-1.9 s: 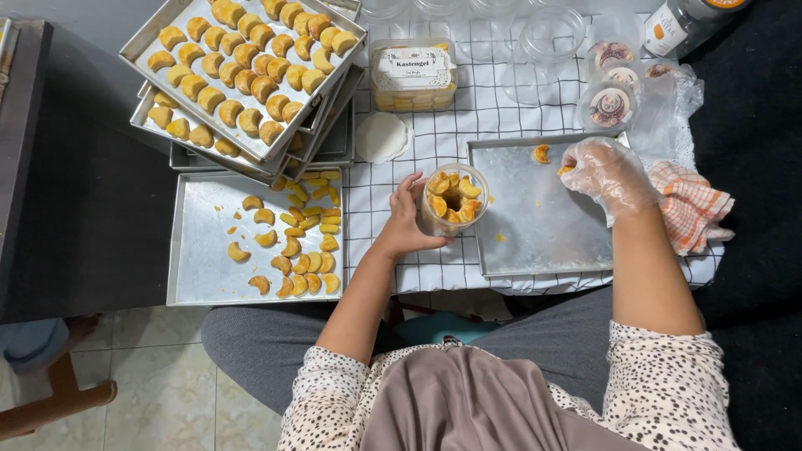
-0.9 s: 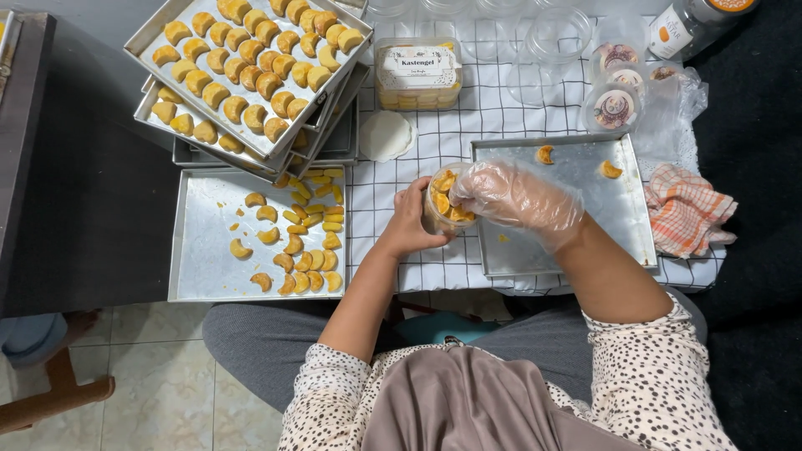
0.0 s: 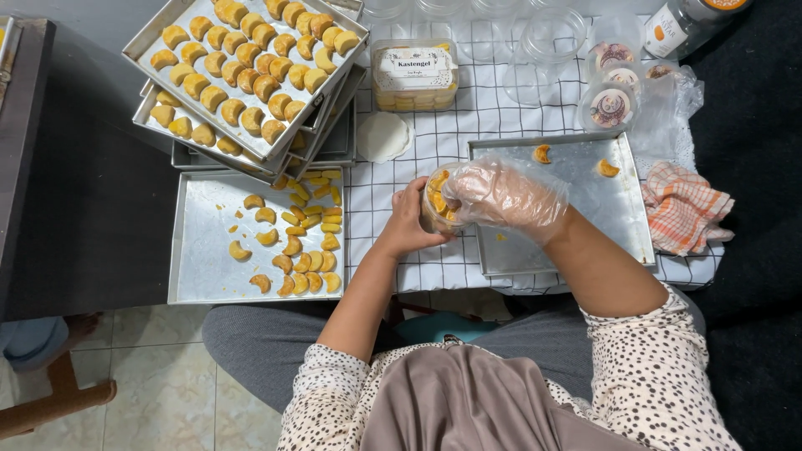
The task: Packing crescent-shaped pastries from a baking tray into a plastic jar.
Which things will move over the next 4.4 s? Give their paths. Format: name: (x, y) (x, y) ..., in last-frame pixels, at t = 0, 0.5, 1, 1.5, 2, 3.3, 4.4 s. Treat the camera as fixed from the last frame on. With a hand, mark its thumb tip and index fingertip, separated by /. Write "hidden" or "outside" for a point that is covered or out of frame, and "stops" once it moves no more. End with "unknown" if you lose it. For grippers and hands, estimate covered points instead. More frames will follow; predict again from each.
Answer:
right hand: (453, 211)/(462, 212) (456, 205)/(464, 208) (456, 195)/(461, 201) (450, 198)/(459, 202) (447, 201)/(455, 206) (443, 219)/(450, 198) (450, 200)/(454, 189)

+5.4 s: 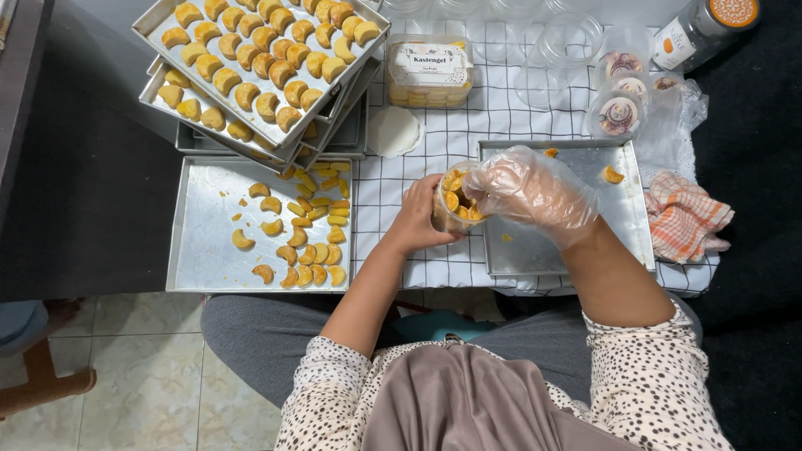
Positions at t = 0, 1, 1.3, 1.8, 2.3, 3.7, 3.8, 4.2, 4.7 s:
right hand: (480, 200)/(480, 197) (471, 200)/(481, 201) (472, 196)/(479, 204) (461, 201)/(471, 196) (454, 213)/(468, 195) (456, 197)/(458, 194) (459, 197)/(460, 195) (469, 196)/(468, 196) (469, 201)/(464, 196)

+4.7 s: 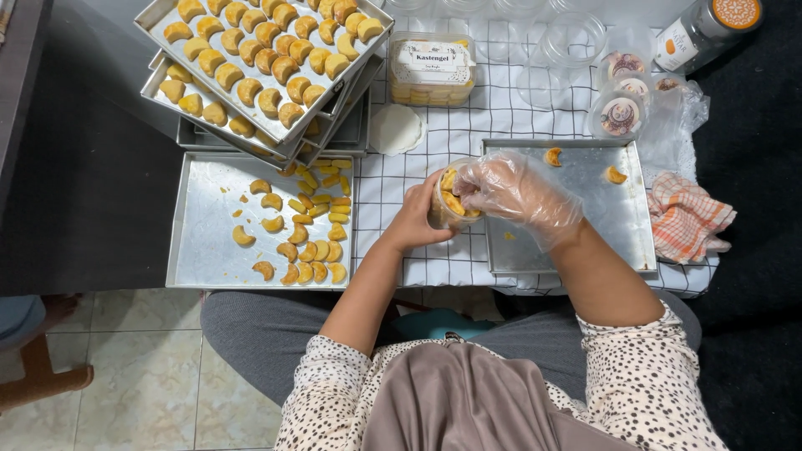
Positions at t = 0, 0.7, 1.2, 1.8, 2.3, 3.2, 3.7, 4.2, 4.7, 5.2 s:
golden crescent pastry: (553, 157) (553, 157) (553, 157) (553, 157) (553, 157) (555, 167) (556, 171) (481, 190) (453, 197) hidden
right hand: (471, 199)/(467, 194) (474, 191)/(477, 196) (477, 190)/(472, 192) (475, 191)/(466, 191) (469, 192)/(460, 191) (559, 156)/(552, 150) (553, 176)/(551, 169) (482, 187)/(473, 182) (455, 202)/(455, 199) (463, 197)/(466, 203)

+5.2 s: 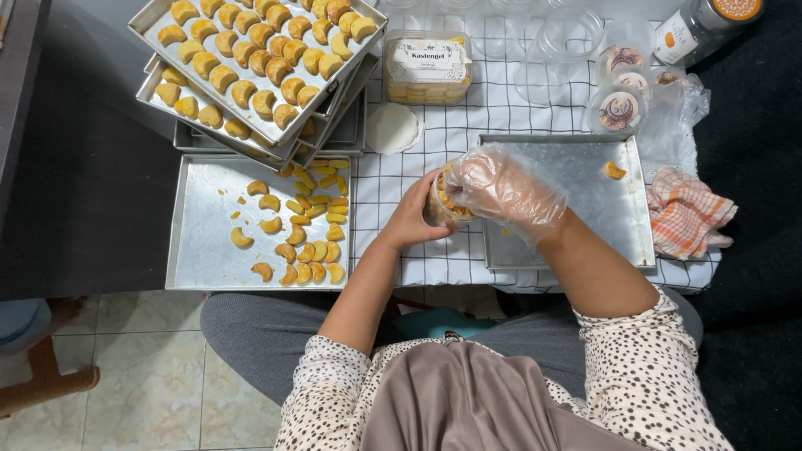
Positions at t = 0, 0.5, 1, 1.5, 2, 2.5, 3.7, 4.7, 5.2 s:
golden crescent pastry: (614, 170) (614, 170) (614, 170) (614, 171) (599, 164) (587, 178) (463, 196) hidden hidden
right hand: (460, 196)/(464, 202) (454, 198)/(462, 204) (461, 197)/(466, 198) (629, 156)/(616, 144) (600, 175)/(599, 186) (585, 182)/(583, 173) (460, 200)/(468, 207) (461, 190)/(465, 195) (463, 187)/(453, 192)

